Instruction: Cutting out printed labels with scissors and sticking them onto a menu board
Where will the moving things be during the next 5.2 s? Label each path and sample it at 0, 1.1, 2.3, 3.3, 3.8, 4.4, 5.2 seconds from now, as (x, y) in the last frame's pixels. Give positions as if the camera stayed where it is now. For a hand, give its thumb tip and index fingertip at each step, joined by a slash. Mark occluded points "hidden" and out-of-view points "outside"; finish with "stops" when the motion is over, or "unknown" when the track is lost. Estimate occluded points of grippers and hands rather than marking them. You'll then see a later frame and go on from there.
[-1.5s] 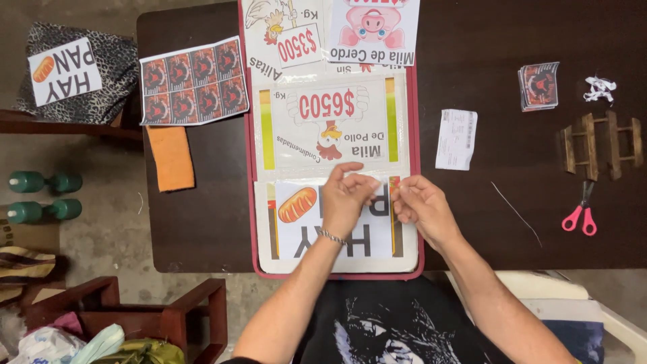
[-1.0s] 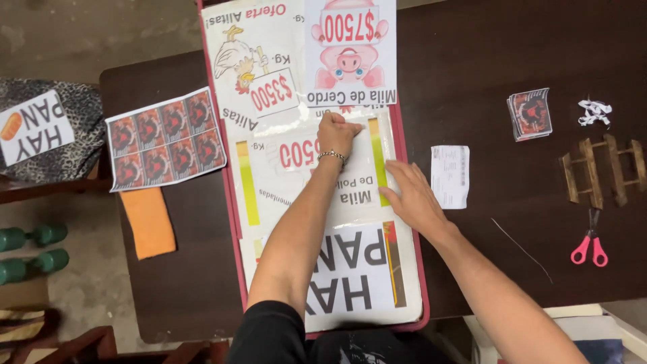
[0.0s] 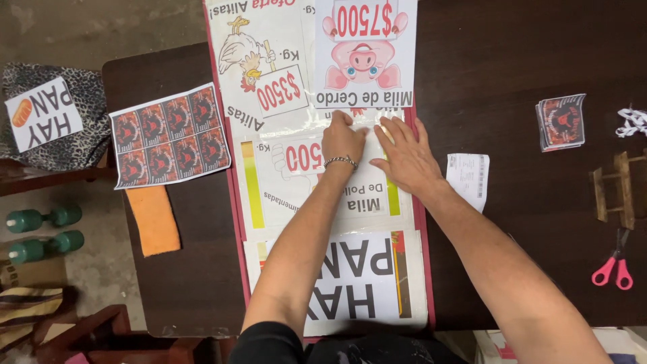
left hand: (363, 130)/(351, 124) (287, 163)/(275, 147) (290, 175)/(291, 164) (290, 168)/(289, 172) (291, 157)/(288, 159) (236, 227)/(238, 229) (260, 228)/(264, 226)
right hand: (371, 162)/(376, 129) (368, 167)/(363, 150) (306, 226)/(304, 205) (289, 228)/(290, 196) (288, 228)/(289, 195) (273, 258)/(265, 226) (275, 256)/(271, 227)

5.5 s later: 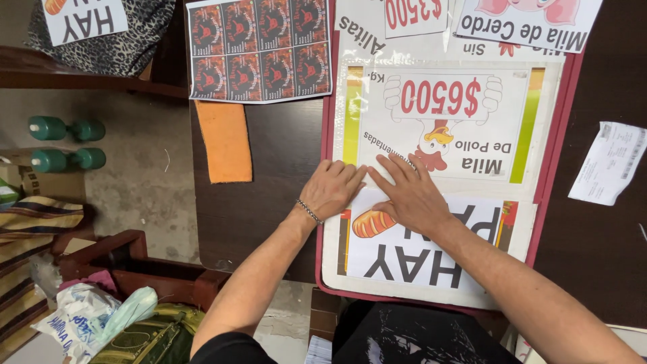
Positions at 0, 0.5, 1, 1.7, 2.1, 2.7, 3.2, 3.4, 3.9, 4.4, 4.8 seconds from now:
left hand: (363, 181)/(366, 168) (370, 144)/(370, 136) (434, 113)/(448, 98) (438, 112)/(434, 90) (447, 111)/(439, 84) (371, 70)/(355, 49) (364, 67)/(356, 44) (363, 67)/(354, 43) (362, 59)/(335, 35) (371, 67)/(343, 46) (382, 81)/(376, 65)
right hand: (369, 207)/(368, 168) (398, 175)/(401, 151) (432, 150)/(429, 132) (431, 152)/(429, 135) (430, 153)/(427, 134) (391, 122)/(388, 93) (380, 118)/(375, 90) (378, 120)/(374, 89) (378, 124)/(372, 89) (385, 121)/(377, 92) (476, 102)/(474, 83)

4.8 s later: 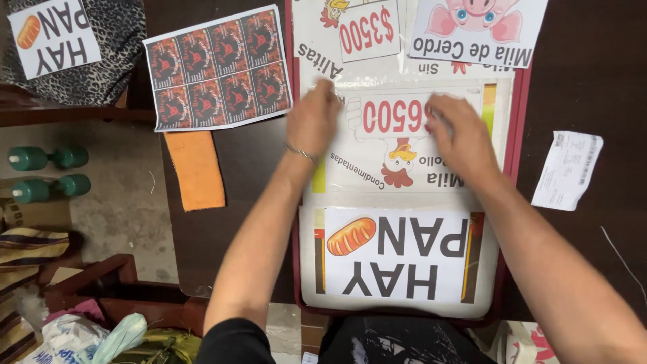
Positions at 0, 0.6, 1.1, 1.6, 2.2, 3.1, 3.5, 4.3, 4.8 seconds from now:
left hand: (340, 106)/(333, 92) (376, 120)/(384, 106) (378, 125)/(382, 120) (372, 107)/(360, 95) (445, 106)/(427, 95) (482, 90)/(486, 81) (494, 87)/(498, 80) (478, 106)/(489, 87) (470, 100)/(472, 85)
right hand: (429, 123)/(426, 105) (387, 166)/(385, 145) (393, 167)/(389, 145) (407, 155)/(405, 136) (478, 91)/(481, 95) (542, 115)/(538, 127) (548, 114)/(540, 128) (488, 126)/(497, 113) (495, 125)/(501, 113)

